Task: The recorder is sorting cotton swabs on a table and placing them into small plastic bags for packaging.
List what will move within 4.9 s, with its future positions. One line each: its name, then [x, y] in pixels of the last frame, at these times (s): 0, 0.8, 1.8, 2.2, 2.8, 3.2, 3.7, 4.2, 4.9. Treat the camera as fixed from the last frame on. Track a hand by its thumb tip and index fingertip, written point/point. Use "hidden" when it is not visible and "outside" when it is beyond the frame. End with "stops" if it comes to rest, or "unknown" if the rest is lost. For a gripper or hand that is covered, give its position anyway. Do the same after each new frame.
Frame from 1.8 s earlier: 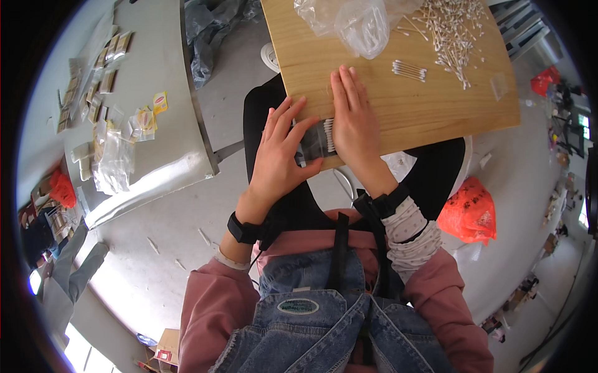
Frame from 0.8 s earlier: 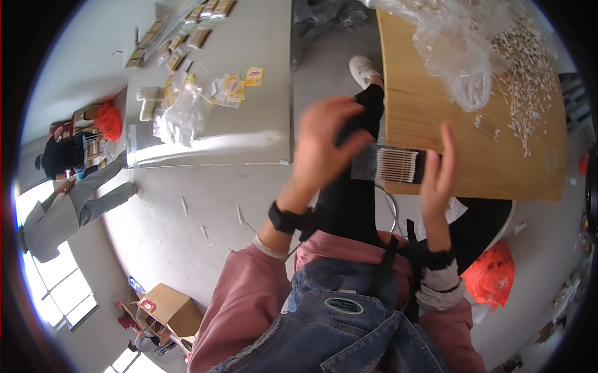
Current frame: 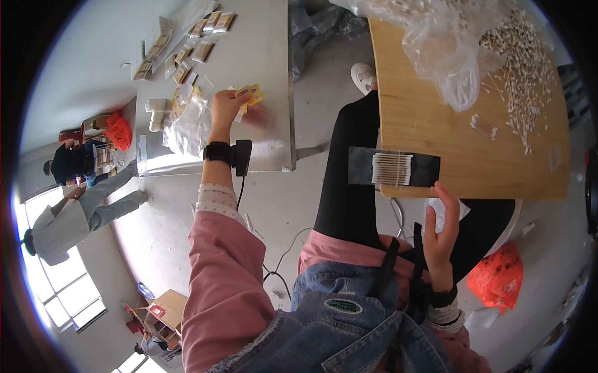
small clear plastic bag: [368, 166] [368, 166] [368, 166] [368, 166] [389, 167] [389, 169] [388, 168] [370, 167] [372, 167]
yellow label card: [245, 103] [239, 113] [378, 207] [410, 195] [413, 171] [407, 167] [397, 167] [390, 170] [386, 169]
yellow label card: [243, 104] [237, 112] [369, 191] [235, 118] stops
left hand: [250, 99]/[241, 98] [233, 114]/[230, 112] [359, 189]/[358, 177] [235, 116]/[232, 115] [379, 143]/[375, 135] [383, 138]/[377, 138] [384, 140]/[377, 139] [364, 134]/[356, 138] [372, 136]/[362, 144]
right hand: [431, 208]/[437, 187] [428, 210]/[434, 188] [393, 212]/[400, 181] [418, 192]/[416, 183] [420, 170]/[426, 170] [412, 166]/[419, 168] [397, 165]/[406, 172] [438, 165]/[432, 143] unknown

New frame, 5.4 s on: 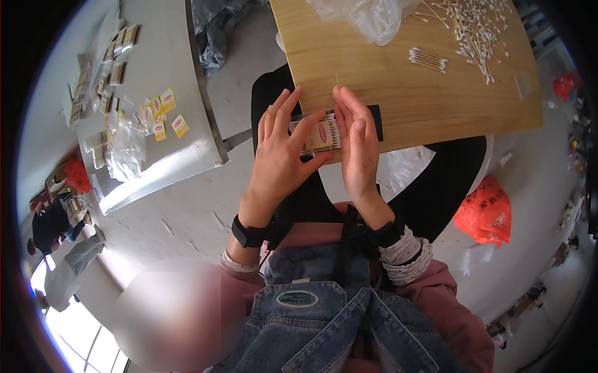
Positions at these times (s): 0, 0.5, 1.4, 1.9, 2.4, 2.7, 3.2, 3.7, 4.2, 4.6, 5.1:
row of cotton swabs: [318, 133] [301, 135] [301, 135] [301, 135] [301, 135] [301, 135] hidden hidden hidden hidden hidden
small clear plastic bag: [301, 136] [284, 139] [284, 139] [284, 139] [284, 139] [284, 139] hidden hidden hidden hidden hidden
yellow label card: [319, 135] [322, 134] [331, 133] [331, 133] [331, 133] [331, 133] hidden hidden hidden hidden hidden
bunch of cotton swabs: [428, 60] [428, 60] [428, 60] [428, 60] [423, 63] [411, 63] [421, 77] [416, 77] [409, 77] [406, 77] [402, 76]
left hand: [324, 154]/[321, 115] [356, 160]/[382, 117] [418, 181]/[433, 171] [412, 192]/[418, 173] [412, 69]/[429, 51] [412, 16]/[424, 14] [409, 74]/[421, 64] [370, 73]/[383, 68] [415, 45]/[422, 43] [454, 55]/[456, 53] [390, 70]/[397, 65]

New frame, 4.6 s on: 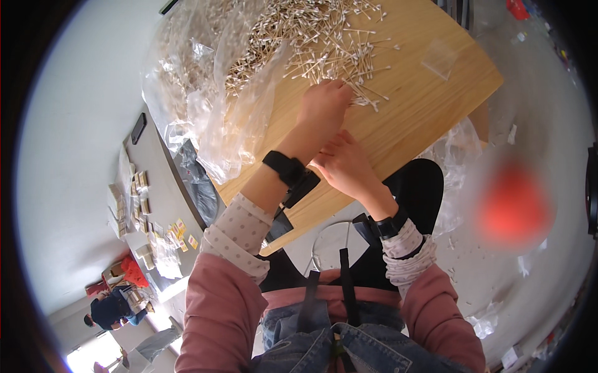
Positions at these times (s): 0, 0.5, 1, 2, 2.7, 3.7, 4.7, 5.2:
bunch of cotton swabs: [299, 164] [295, 165] [296, 159] [283, 168] [287, 162] [287, 167] [294, 164] [295, 174]
left hand: [344, 104]/[344, 101] [289, 165]/[289, 159] [293, 159]/[292, 137] [268, 183]/[269, 176] [277, 170]/[280, 162] [279, 175]/[275, 168] [302, 174]/[288, 152] [346, 191]/[300, 156]
right hand: [316, 162]/[313, 158] [312, 169]/[305, 165] [306, 167]/[292, 145] [309, 162]/[304, 155] [305, 167]/[299, 160] [309, 163]/[303, 153] [311, 163]/[300, 150] [333, 149]/[333, 149]

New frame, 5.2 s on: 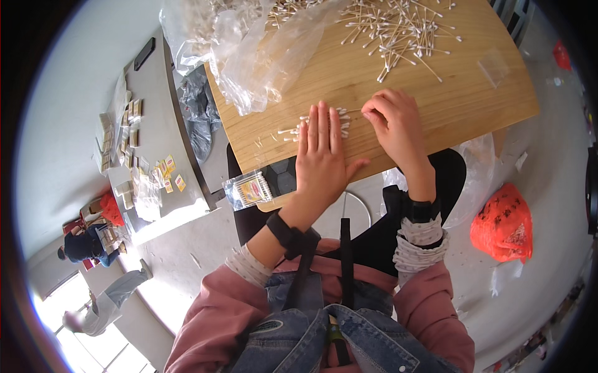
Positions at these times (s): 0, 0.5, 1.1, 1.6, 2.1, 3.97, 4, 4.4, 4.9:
bunch of cotton swabs: [322, 126] [321, 133] [320, 124] [326, 110] [327, 114] [327, 115] [324, 116] [325, 114] [330, 115]
left hand: [368, 160]/[330, 109] [371, 168]/[333, 116] [362, 147]/[327, 97] [335, 125]/[310, 83] unknown
right hand: [369, 111]/[370, 111] [338, 106]/[333, 100] [360, 97]/[353, 84] [362, 98]/[356, 80] [348, 113]/[338, 97] [368, 101]/[367, 78] [373, 101]/[373, 77] [367, 101]/[366, 82] [363, 101]/[361, 83]

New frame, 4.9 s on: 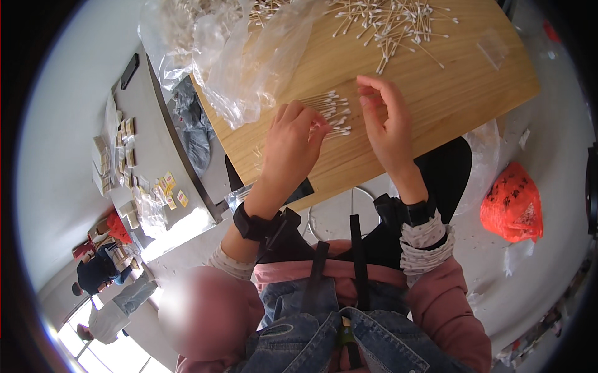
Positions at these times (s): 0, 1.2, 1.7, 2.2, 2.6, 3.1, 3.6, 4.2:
single cotton swab: hidden hidden hidden hidden hidden hidden [378, 110] [386, 151]
left hand: [327, 131]/[320, 125] [328, 141]/[319, 131] [295, 135]/[289, 129] [295, 144]/[290, 138] [283, 163]/[278, 158] [324, 163]/[318, 158] [327, 155]/[308, 115] [290, 121]/[284, 89]
right hand: [363, 96]/[359, 77] [363, 101]/[358, 82] [349, 112]/[342, 106] [367, 146]/[361, 141] [358, 145]/[351, 136] [346, 123]/[335, 112] [371, 127]/[360, 117] [382, 158]/[371, 155]

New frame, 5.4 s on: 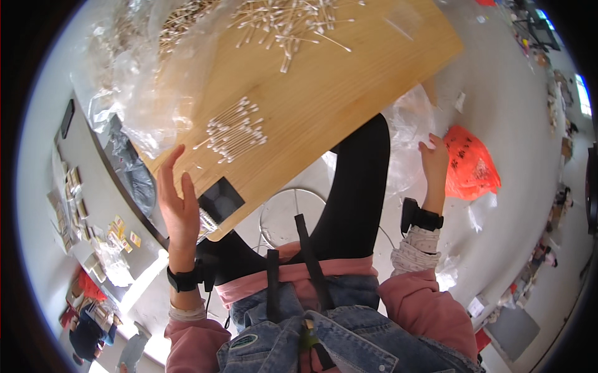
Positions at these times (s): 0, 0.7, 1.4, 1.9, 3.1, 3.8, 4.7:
single cotton swab: hidden hidden hidden hidden [238, 113] [244, 113] [231, 130]
left hand: [183, 173]/[180, 148] [194, 145]/[195, 129] [197, 132]/[200, 108] [274, 194]/[251, 155] [223, 128]/[221, 125] [221, 125]/[220, 118] [223, 143]/[218, 139]
right hand: [425, 140]/[431, 131] [273, 87]/[263, 70] [265, 92]/[252, 72] [313, 84]/[310, 72] [282, 106]/[279, 99] [256, 117]/[252, 98] [248, 128]/[243, 124]

